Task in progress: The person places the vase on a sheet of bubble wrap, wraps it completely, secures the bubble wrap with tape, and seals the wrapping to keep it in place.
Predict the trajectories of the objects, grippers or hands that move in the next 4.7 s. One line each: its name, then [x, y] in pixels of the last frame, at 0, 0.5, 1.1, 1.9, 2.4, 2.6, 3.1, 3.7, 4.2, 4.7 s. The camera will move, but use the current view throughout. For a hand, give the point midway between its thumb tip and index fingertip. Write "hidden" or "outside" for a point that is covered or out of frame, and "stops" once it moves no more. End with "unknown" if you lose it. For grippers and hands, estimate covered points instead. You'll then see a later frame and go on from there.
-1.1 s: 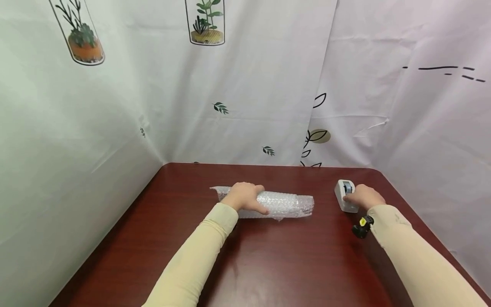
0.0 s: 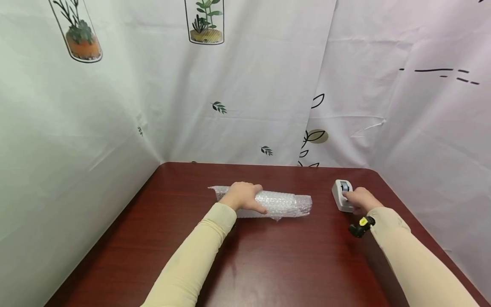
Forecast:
right hand: [348, 200] [351, 205] [350, 206] [343, 213] [290, 212] [282, 215] [280, 215] [282, 216] [285, 222] [266, 214]

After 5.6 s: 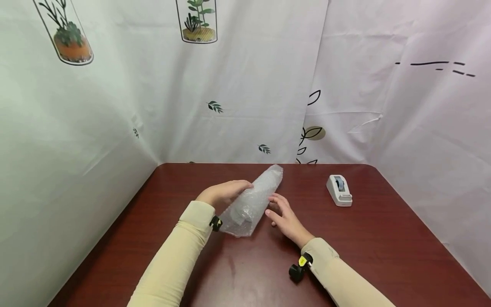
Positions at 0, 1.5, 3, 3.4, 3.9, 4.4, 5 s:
bubble-wrapped vase: [252, 202] [264, 189] [272, 189] [273, 189] [269, 189] stops
left hand: [248, 189] [256, 181] [260, 183] [261, 184] [258, 181] [256, 182] [255, 184]
right hand: [264, 207] [273, 188] [282, 186] [283, 185] [283, 185] [279, 186] [277, 188]

